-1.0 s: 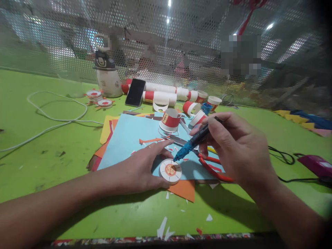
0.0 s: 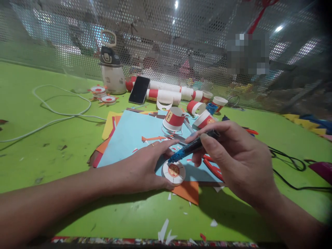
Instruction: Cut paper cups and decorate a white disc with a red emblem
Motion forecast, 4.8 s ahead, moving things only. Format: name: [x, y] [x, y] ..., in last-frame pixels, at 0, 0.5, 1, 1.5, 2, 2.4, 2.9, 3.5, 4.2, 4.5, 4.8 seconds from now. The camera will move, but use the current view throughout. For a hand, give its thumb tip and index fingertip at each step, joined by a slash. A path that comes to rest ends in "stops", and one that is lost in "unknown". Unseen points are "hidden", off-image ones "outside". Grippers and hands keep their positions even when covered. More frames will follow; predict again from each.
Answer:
black pen with blue-coated tip: [190, 147] [200, 141] [205, 133] [207, 130] [253, 93] [235, 92] [221, 100] [224, 99] [222, 103] stops
small blue paint jar: [212, 108] [212, 108] [212, 108] [212, 108] [212, 108] [212, 108] [212, 108] [212, 108] [212, 108] [212, 108] [244, 81]
white disc with red emblem: [174, 172] [173, 171] [173, 171] [173, 171] [172, 169] [168, 170] [167, 170] [167, 170] [171, 169] stops
left hand: [178, 184]/[188, 152] [177, 186]/[186, 149] [174, 184]/[178, 142] [175, 184]/[180, 144] [167, 181]/[177, 145] [164, 157]/[178, 149] [163, 156]/[174, 148] [162, 156]/[176, 149] [166, 163]/[179, 147] [166, 181]/[177, 150] [165, 183]/[176, 149]
right hand: [201, 138]/[200, 137] [224, 118]/[220, 125] [227, 107]/[220, 116] [233, 104]/[224, 114] [298, 72]/[284, 76] [253, 79]/[252, 81] [223, 94]/[223, 94] [221, 100]/[223, 100] [221, 100]/[223, 98] unknown

